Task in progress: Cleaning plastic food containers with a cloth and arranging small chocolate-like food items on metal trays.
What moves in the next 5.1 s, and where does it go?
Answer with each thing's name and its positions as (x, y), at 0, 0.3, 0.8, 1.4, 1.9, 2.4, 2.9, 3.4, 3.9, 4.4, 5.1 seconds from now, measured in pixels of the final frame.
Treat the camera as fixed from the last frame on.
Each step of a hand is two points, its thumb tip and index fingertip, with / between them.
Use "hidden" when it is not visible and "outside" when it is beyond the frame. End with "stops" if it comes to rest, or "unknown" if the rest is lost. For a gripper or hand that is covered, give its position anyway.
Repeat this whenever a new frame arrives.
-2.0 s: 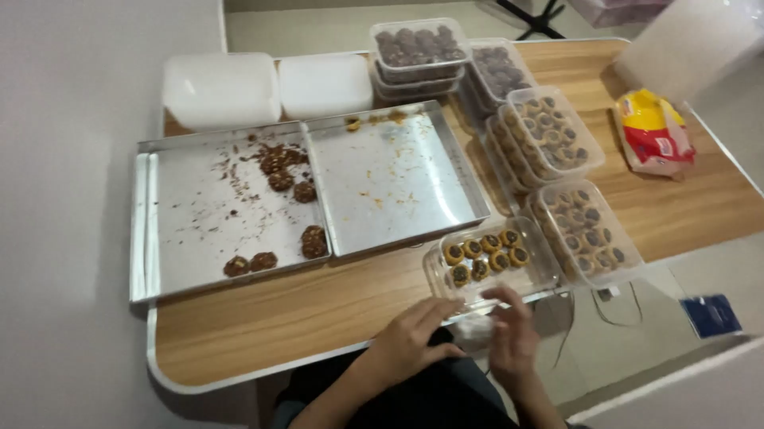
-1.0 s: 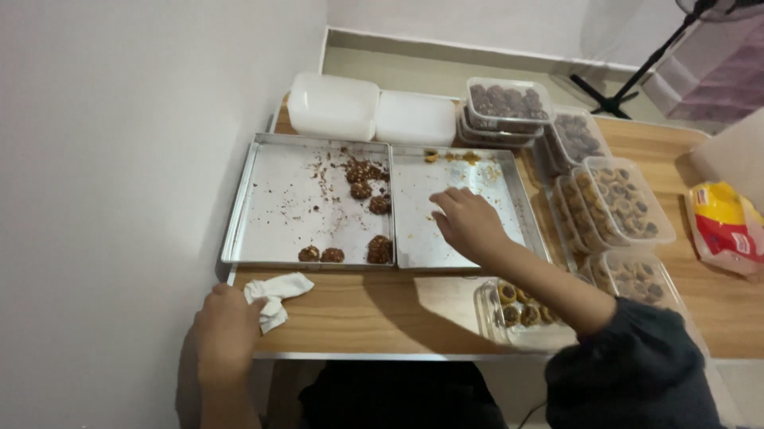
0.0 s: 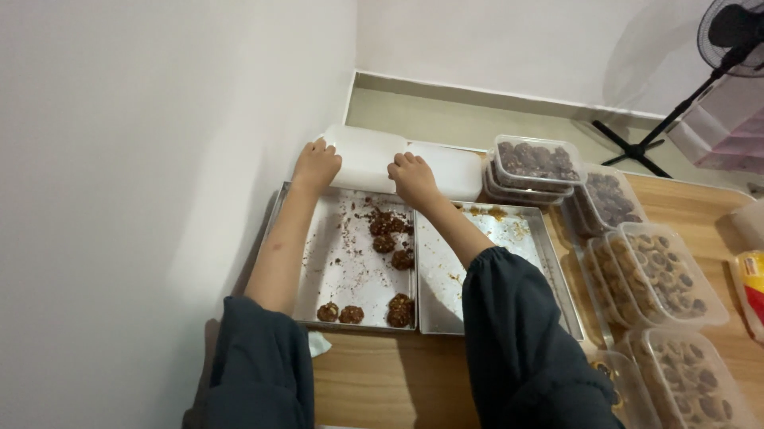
clear plastic container: (364, 156) (364, 158) (363, 156) (404, 242) (429, 388) (419, 390) (369, 385) (343, 381) (337, 379) (391, 388) (391, 388)
left hand: (323, 167)/(331, 165) (321, 168)/(330, 164) (323, 157)/(323, 159) (329, 234)/(334, 251) (375, 420)/(374, 428) outside/(367, 428) (311, 414)/(311, 416) (284, 413)/(287, 405) (259, 403)/(262, 398) (410, 176)/(416, 177) (409, 179)/(416, 182)
right hand: (391, 175)/(394, 174) (397, 177)/(393, 173) (391, 176)/(391, 170) (458, 254)/(460, 260) outside outside outside outside/(396, 425) (400, 350)/(419, 376) (469, 193)/(472, 193) (461, 197)/(461, 190)

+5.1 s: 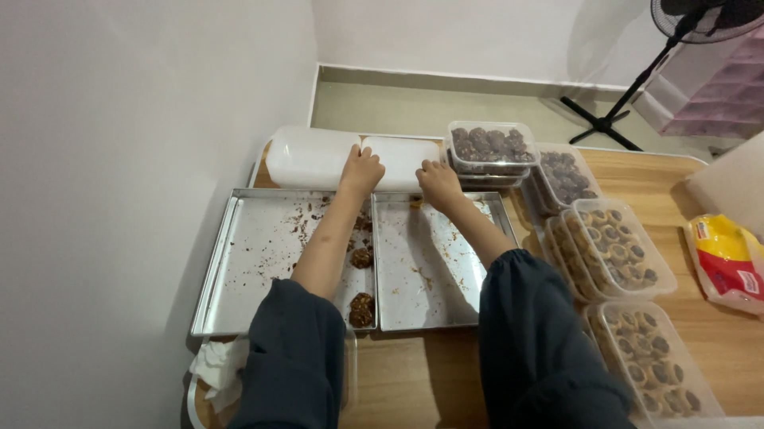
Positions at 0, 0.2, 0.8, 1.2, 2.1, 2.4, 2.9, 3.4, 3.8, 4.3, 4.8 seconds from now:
white wiping cloth: (220, 368) (220, 368) (220, 368) (220, 368) (220, 368) (220, 368) (220, 368) (220, 368) (233, 370) (232, 391) outside
clear plastic lid: (401, 161) (400, 161) (399, 163) (402, 163) (420, 196) (433, 348) outside outside stops
left hand: (368, 172)/(375, 174) (365, 176)/(372, 176) (366, 175)/(375, 174) (366, 171)/(372, 170) (358, 156)/(370, 159) (373, 300)/(370, 308) (371, 351)/(374, 339) (265, 379)/(276, 342) (211, 400)/(229, 360) (228, 428)/(218, 407) outside
right hand: (422, 185)/(421, 178) (425, 192)/(422, 178) (427, 189)/(422, 175) (433, 180)/(427, 169) (481, 166)/(465, 159) (484, 291)/(474, 298) (497, 383)/(485, 368) outside/(491, 416) outside/(465, 409) outside/(447, 407) outside

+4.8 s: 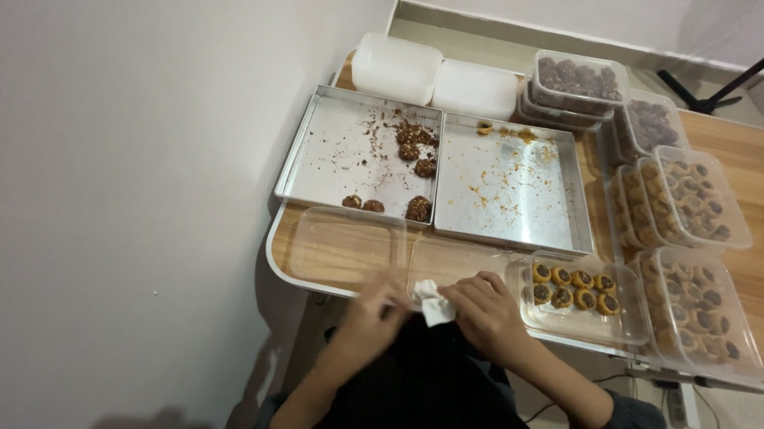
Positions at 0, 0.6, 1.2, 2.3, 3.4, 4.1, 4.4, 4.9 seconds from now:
white wiping cloth: (432, 303) (483, 268) (417, 231) (409, 259) (438, 196) (439, 212) (406, 269) (408, 266)
clear plastic container: (347, 247) (347, 245) (431, 238) (414, 236) (390, 234) (388, 250) (417, 251) (397, 259)
left hand: (409, 304)/(408, 308) (295, 250)/(290, 261) (387, 262)/(367, 220) (362, 269)/(338, 232) (362, 272)/(335, 252) (348, 283)/(335, 286) (360, 282)/(356, 280) (360, 293)/(355, 265)
right hand: (445, 302)/(441, 290) (496, 264)/(484, 260) (421, 233)/(424, 219) (388, 299)/(374, 288) (446, 232)/(435, 207) (437, 229)/(433, 219) (403, 274)/(394, 258) (426, 281)/(410, 267)

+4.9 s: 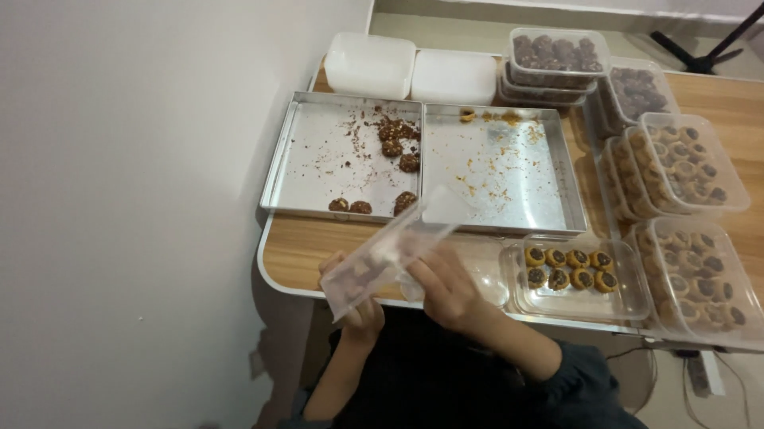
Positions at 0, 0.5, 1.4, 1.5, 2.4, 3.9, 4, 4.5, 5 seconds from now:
white wiping cloth: (396, 262) (382, 264) (384, 272) (382, 289) (406, 291) (349, 315) (365, 265) (388, 308) (361, 310)
clear plastic container: (389, 255) (390, 253) (376, 244) (352, 237) (368, 291) (309, 317) (323, 317) (346, 310) (355, 297)
left hand: (353, 293)/(346, 266) (368, 289)/(363, 264) (354, 268)/(356, 255) (346, 267)/(351, 253) (333, 250)/(327, 242) (354, 247)/(354, 249) (357, 243)/(357, 245) (337, 237)/(342, 240) (334, 241)/(342, 244)
right hand: (416, 276)/(399, 263) (380, 294)/(367, 285) (373, 305)/(365, 297) (395, 307)/(380, 298) (411, 285)/(399, 269) (376, 336)/(354, 322) (384, 283)/(368, 267) (421, 330)/(389, 312) (406, 355)/(359, 335)

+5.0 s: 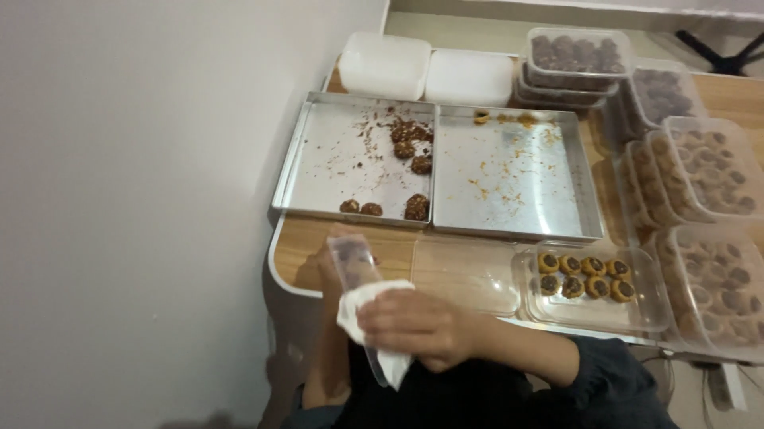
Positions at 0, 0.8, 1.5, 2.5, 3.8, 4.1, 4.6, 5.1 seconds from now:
white wiping cloth: (368, 317) (436, 252) (411, 240) (427, 201) (395, 267) (397, 265) (386, 288) (413, 268)
clear plastic container: (364, 298) (372, 250) (410, 269) (371, 252) (359, 251) (358, 249) (337, 256) (335, 271)
left hand: (344, 241)/(352, 245) (342, 250)/(329, 240) (367, 244)/(363, 226) (396, 221)/(403, 236) (394, 218)/(405, 243) (393, 216)/(405, 242) (347, 209)/(373, 231) (322, 219)/(355, 231)
right hand: (412, 365)/(365, 342) (449, 278)/(441, 265) (448, 282)/(421, 259) (440, 239)/(430, 210) (406, 302)/(396, 294) (396, 298)/(394, 278) (389, 328)/(376, 315) (403, 287)/(402, 285)

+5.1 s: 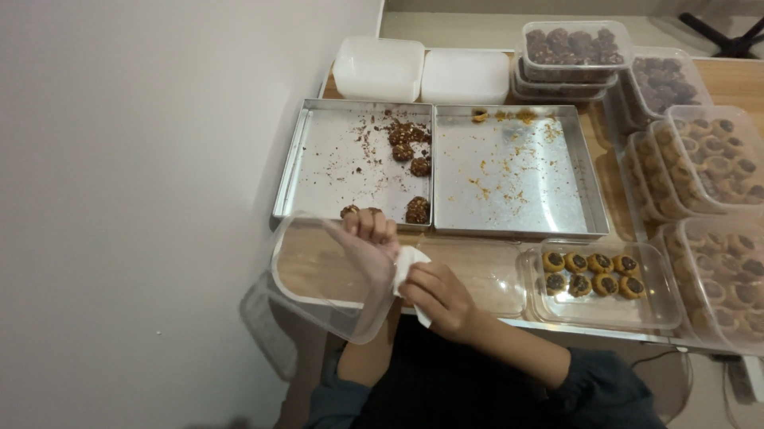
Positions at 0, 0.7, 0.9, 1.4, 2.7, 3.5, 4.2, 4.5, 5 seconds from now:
white wiping cloth: (411, 272) (434, 264) (447, 230) (445, 241) (445, 247) (437, 279) (497, 254) (496, 255) (490, 246)
clear plastic container: (334, 276) (412, 260) (433, 262) (440, 266) (472, 291) (453, 277) (457, 267) (449, 265) (420, 289)
left hand: (319, 225)/(354, 235) (389, 224)/(384, 243) (404, 240)/(397, 251) (398, 246)/(392, 251) (425, 265)/(413, 280) (401, 259)/(394, 272) (408, 265)/(396, 253) (420, 270)/(400, 222) (409, 239)/(408, 238)
right hand: (401, 291)/(400, 289) (457, 242)/(438, 253) (503, 193)/(451, 214) (518, 219)/(436, 208) (471, 223)/(451, 215) (462, 244)/(421, 247) (468, 255)/(462, 259) (462, 253)/(460, 262) (492, 233)/(502, 195)

